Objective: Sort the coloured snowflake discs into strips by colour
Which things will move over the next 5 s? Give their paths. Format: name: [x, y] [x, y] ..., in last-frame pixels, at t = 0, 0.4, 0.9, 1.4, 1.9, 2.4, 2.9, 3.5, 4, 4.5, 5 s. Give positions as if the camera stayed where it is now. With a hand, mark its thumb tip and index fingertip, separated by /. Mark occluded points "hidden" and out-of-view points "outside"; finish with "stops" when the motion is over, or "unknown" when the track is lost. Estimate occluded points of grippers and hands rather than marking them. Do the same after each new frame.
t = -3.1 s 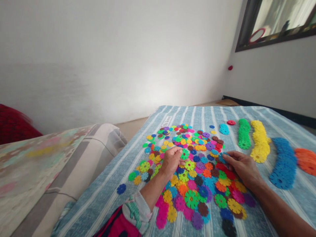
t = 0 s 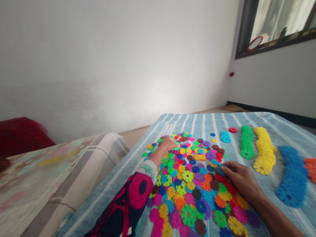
green snowflake disc: [176, 146] [221, 149] [245, 153] stops
left hand: [178, 141]/[176, 141] [222, 151]/[218, 148] [245, 156]/[242, 152] [235, 152]/[232, 149] [207, 164]/[205, 165] [207, 165]/[205, 161] [194, 151]/[192, 152] [194, 156]/[194, 152] [195, 155]/[194, 154] [167, 138]/[167, 139] [163, 141]/[159, 139]

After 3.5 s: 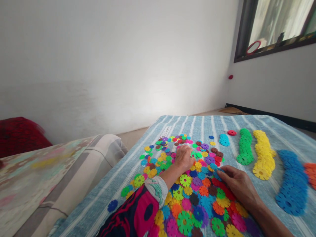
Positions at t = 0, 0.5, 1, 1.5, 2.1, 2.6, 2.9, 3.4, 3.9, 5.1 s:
green snowflake disc: hidden hidden hidden [159, 146] [160, 147] [170, 151] [178, 154] [191, 155] [235, 154] [240, 161]
left hand: [192, 159]/[193, 155] [193, 159]/[193, 157] [166, 141]/[165, 142] [162, 143]/[158, 141] [165, 141]/[162, 142] unknown

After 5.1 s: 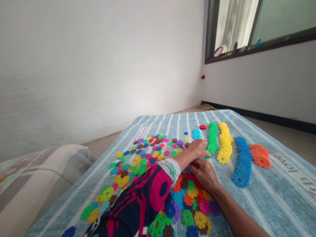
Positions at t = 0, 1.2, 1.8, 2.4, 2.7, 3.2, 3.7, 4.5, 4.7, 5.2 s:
green snowflake disc: hidden hidden hidden hidden [135, 151] [200, 152] [208, 159] stops
blue snowflake disc: [190, 167] [185, 177] [185, 178] [185, 177] [186, 175] [188, 169] [188, 168] [185, 177] [184, 178] [188, 174]
left hand: [209, 155]/[206, 149] [128, 161]/[133, 161] [136, 162]/[143, 155] [137, 156]/[138, 157] [137, 147]/[139, 148] [198, 149]/[201, 149] [203, 148]/[206, 147] [180, 204]/[179, 181] [180, 201]/[179, 186] [173, 191]/[176, 186]
right hand: [189, 164]/[188, 168] [188, 171]/[190, 173] [189, 172]/[191, 172] [189, 171]/[190, 173] [189, 170]/[189, 172] [189, 166]/[188, 169] [189, 165]/[188, 169] [189, 171]/[190, 173] [189, 171]/[190, 172] [192, 167]/[193, 169]

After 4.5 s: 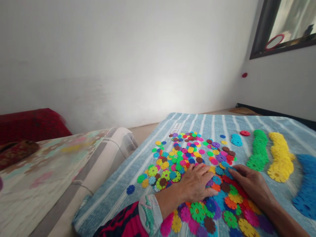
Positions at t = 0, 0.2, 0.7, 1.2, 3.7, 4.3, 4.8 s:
blue snowflake disc: [229, 172] [229, 173] [233, 170] [245, 168] [300, 209] stops
blue snowflake disc: hidden hidden hidden hidden [201, 178] [203, 176] [217, 172]
left hand: [218, 196]/[216, 176] [217, 194]/[216, 180] [210, 183]/[213, 179] [209, 179]/[213, 175] [187, 161]/[188, 164] [200, 182]/[199, 184] [197, 175]/[195, 177]
right hand: [229, 170]/[228, 172] [229, 170]/[229, 172] [233, 167]/[232, 170] [246, 165]/[244, 164] [204, 192]/[200, 183] [206, 184]/[203, 184] [223, 170]/[220, 174]

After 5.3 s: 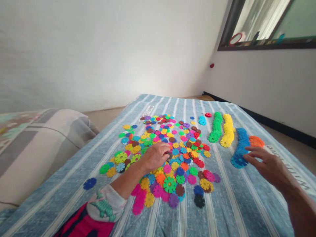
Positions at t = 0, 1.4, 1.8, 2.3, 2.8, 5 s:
left hand: [167, 155]/[170, 156] [168, 154]/[171, 154] [196, 154]/[196, 158] [237, 158]/[228, 156] [237, 158]/[228, 153] [197, 121]/[196, 121]
right hand: [243, 155]/[242, 158] [235, 165]/[239, 164] [230, 175]/[234, 178] [235, 165]/[242, 172] [239, 166]/[242, 172] [238, 163]/[238, 169]

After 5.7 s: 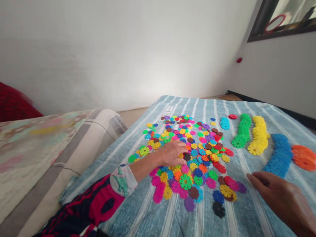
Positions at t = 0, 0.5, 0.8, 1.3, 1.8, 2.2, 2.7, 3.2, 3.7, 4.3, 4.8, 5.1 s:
light blue snowflake disc: hidden [194, 169] [193, 169] [200, 167] [207, 164] [210, 163] [210, 164] [211, 164] [212, 152] [224, 125] [223, 125] [222, 125]
lime green snowflake disc: hidden hidden hidden hidden hidden hidden hidden [190, 177] [189, 172] [187, 171] [187, 173] [187, 174]
right hand: [248, 176]/[248, 180] [200, 200]/[192, 191] [198, 196]/[195, 195] [205, 169]/[201, 169] [210, 165]/[208, 158] [211, 163]/[212, 154] [213, 162]/[215, 158] [214, 162]/[215, 157] [214, 151]/[215, 147] [230, 124]/[227, 123] unknown

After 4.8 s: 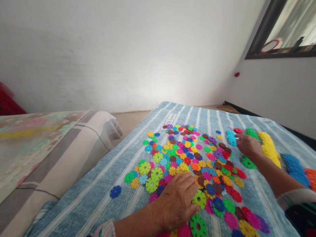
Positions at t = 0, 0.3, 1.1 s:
lime green snowflake disc: [199, 199] [199, 202] [191, 182]
left hand: [200, 210]/[201, 189] [201, 211]/[201, 198] [187, 183]/[192, 182]

